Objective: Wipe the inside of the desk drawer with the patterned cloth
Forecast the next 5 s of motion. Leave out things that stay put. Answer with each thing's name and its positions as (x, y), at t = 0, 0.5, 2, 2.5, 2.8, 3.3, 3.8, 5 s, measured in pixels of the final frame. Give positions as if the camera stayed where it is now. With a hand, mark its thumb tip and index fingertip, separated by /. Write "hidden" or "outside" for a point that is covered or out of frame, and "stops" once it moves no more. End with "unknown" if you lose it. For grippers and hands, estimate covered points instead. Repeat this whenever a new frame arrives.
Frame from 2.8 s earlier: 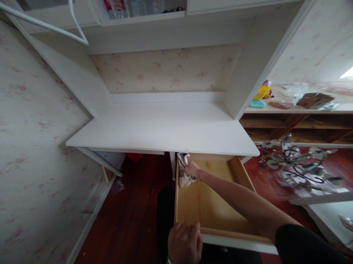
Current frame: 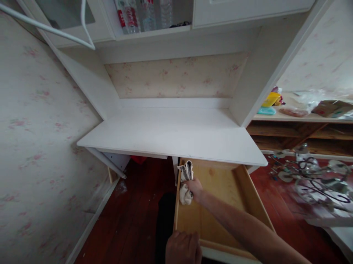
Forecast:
patterned cream cloth: (186, 183) (185, 178) hidden (200, 217) (195, 202) (187, 179) (192, 176) (244, 234)
wooden drawer with white front: (220, 208) (218, 209) (222, 209) (218, 210) (219, 208) (217, 208) (219, 209) (226, 212)
right hand: (183, 185)/(183, 183) (196, 189)/(185, 177) unknown

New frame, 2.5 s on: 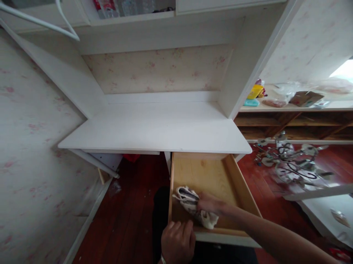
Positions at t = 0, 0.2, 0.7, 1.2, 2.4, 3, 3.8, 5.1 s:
patterned cream cloth: (194, 206) (188, 193) (180, 172) (185, 169) (232, 216) (181, 198) (172, 177) (164, 219)
wooden drawer with white front: (210, 198) (210, 196) (208, 196) (210, 197) (217, 199) (208, 197) (208, 197) (211, 197)
left hand: (190, 229)/(193, 223) (188, 229)/(191, 223) (187, 228)/(191, 223) (188, 228)/(191, 222) (190, 230)/(193, 225) (188, 233)/(192, 229) (188, 234)/(192, 231) (150, 242)/(153, 239)

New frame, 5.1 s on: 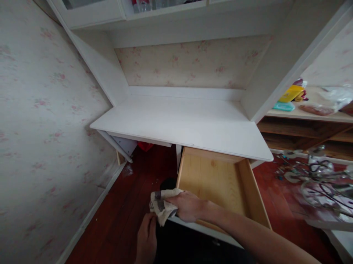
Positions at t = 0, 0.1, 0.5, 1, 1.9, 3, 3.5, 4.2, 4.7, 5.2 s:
patterned cream cloth: (169, 202) (167, 206) (203, 219) (249, 235) (246, 177) (209, 217) (178, 198) (177, 184) (178, 160) (181, 208)
left hand: (154, 218)/(157, 217) (157, 214)/(159, 214) (173, 199)/(175, 198) (180, 199)/(182, 200) (180, 205)/(181, 211) (172, 197)/(175, 201) (167, 220)/(170, 211) (167, 224)/(169, 212) (173, 218)/(171, 210) unknown

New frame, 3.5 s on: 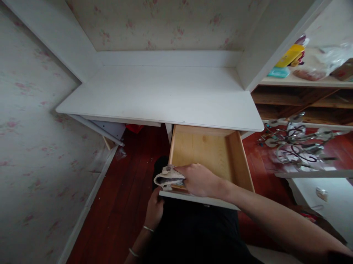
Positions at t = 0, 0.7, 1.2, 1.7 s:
patterned cream cloth: (169, 178) (168, 164) (168, 140) (173, 187)
right hand: (183, 183)/(175, 180) (172, 164)/(166, 165) (177, 144)/(166, 139) (180, 194)/(171, 186)

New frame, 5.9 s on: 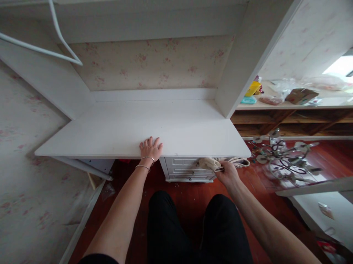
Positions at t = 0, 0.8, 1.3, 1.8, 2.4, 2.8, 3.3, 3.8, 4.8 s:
patterned cream cloth: (218, 164) (174, 170) (215, 167) (215, 170) (179, 132) (178, 134) stops
right hand: (215, 162)/(215, 154) (171, 165)/(172, 161) (212, 164)/(212, 159) (217, 172)/(215, 161) (177, 137)/(175, 138) (195, 136)/(196, 132) (194, 142)/(191, 135) (235, 154)/(232, 151) (238, 153)/(237, 145)

